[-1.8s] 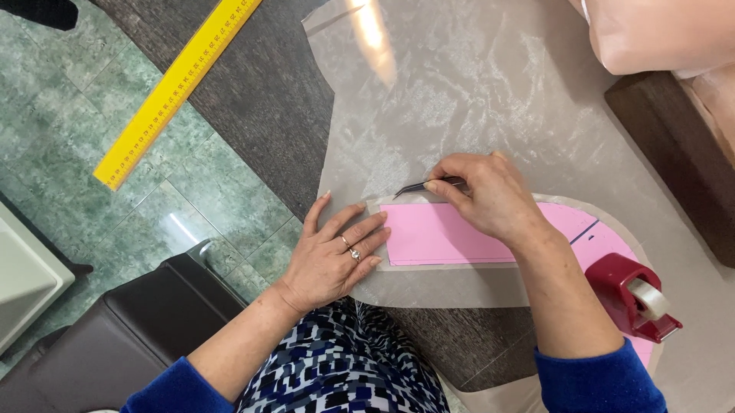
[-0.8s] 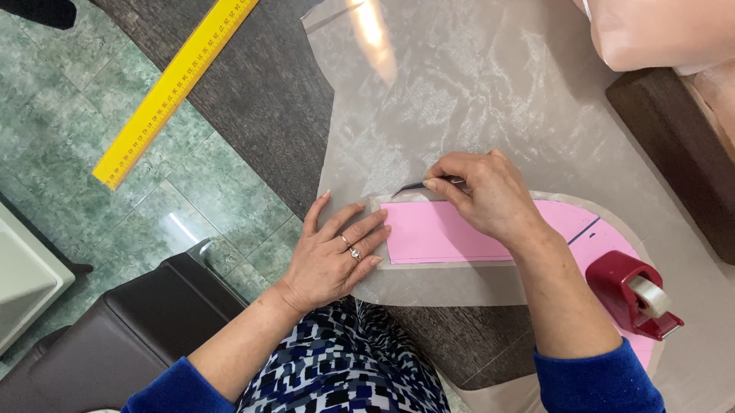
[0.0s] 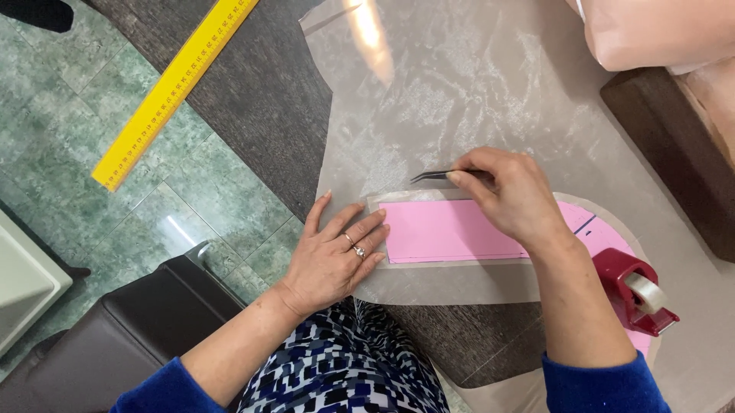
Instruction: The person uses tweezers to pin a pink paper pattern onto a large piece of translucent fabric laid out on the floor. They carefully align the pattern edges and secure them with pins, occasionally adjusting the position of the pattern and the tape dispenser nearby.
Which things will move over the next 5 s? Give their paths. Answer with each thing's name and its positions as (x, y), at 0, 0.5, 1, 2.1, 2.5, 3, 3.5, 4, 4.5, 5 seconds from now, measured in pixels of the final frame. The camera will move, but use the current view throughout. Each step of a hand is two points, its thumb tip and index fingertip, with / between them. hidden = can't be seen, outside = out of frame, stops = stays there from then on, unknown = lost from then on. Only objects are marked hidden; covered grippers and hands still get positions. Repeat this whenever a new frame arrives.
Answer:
curved metal tweezers: (444, 174) (450, 196) (451, 198) (452, 206) (443, 207) (467, 248) (513, 279) (490, 276) (462, 252) (473, 251)
left hand: (383, 253)/(385, 230) (383, 247)/(387, 228) (382, 243)/(388, 225) (391, 238)/(389, 226) (391, 237)/(389, 226) (392, 238)/(389, 228) (397, 224)/(385, 229) (401, 224)/(387, 227) (381, 216)/(378, 213) (400, 228)/(414, 237)
right hand: (453, 180)/(450, 176) (458, 198)/(454, 196) (461, 201)/(457, 199) (461, 212)/(459, 208) (452, 212)/(448, 210) (473, 256)/(472, 252) (517, 293)/(509, 290) (482, 285)/(470, 279) (451, 259)/(444, 247) (462, 254)/(451, 240)

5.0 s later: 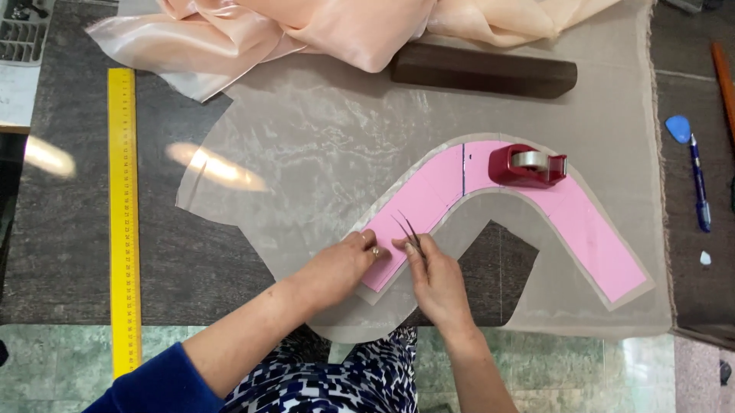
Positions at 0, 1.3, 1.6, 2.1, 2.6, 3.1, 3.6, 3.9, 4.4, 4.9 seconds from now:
curved metal tweezers: (412, 236) (420, 298) (420, 297) (418, 295) (414, 302) stops
left hand: (361, 265)/(376, 262) (371, 279)/(385, 255) (374, 281)/(385, 255) stops
right hand: (407, 245)/(395, 243) (427, 304)/(416, 310) (428, 302)/(417, 309) (426, 299)/(413, 306) (423, 309)/(413, 317) (418, 309)/(409, 318) (418, 308)/(408, 316) (421, 308)/(412, 317) (421, 307)/(412, 314) (415, 309)/(407, 318)

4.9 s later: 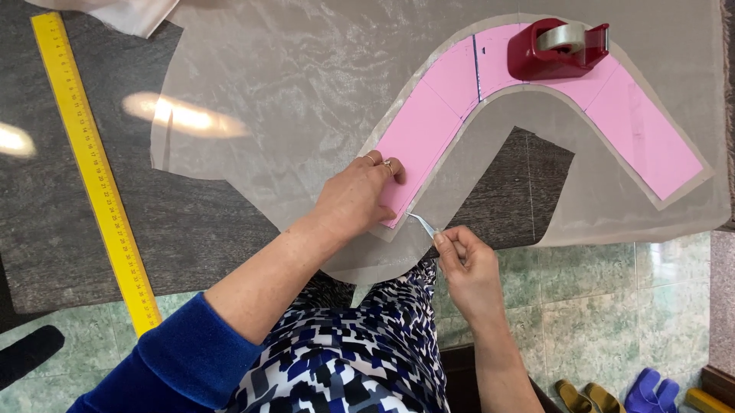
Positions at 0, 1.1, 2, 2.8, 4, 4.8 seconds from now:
curved metal tweezers: (432, 231) (433, 228) (431, 234) (429, 239) (475, 214) (545, 158)
left hand: (389, 219)/(397, 185) (387, 218)/(394, 186) (385, 219)/(396, 185) (387, 220)/(396, 185) (384, 220)/(397, 180) (395, 182)/(412, 154)
right hand: (438, 238)/(430, 248) (440, 233)/(432, 244) (439, 239)/(432, 253) (439, 244)/(433, 256) (485, 224)/(476, 236) (553, 165)/(541, 175)

